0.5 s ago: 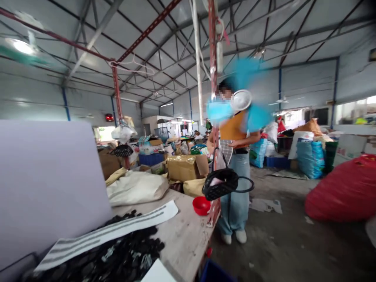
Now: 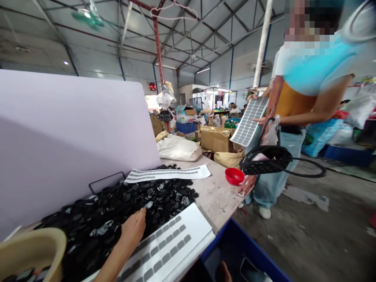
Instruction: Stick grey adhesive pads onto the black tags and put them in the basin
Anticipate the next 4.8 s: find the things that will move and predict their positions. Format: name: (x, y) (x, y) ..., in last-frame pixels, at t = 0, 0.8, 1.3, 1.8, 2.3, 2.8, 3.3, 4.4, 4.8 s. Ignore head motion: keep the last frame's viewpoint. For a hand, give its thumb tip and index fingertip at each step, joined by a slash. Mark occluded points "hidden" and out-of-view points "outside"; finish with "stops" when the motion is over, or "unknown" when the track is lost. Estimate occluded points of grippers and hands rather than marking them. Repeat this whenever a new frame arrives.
black plastic tag: (148, 206) outside outside outside outside outside outside hidden hidden
thin metal blade tool: hidden outside outside outside outside outside outside (198, 235) (194, 237)
left hand: (140, 218)/(146, 214) outside/(175, 271) outside outside outside outside outside (182, 240)/(186, 240) (183, 240)/(187, 239)

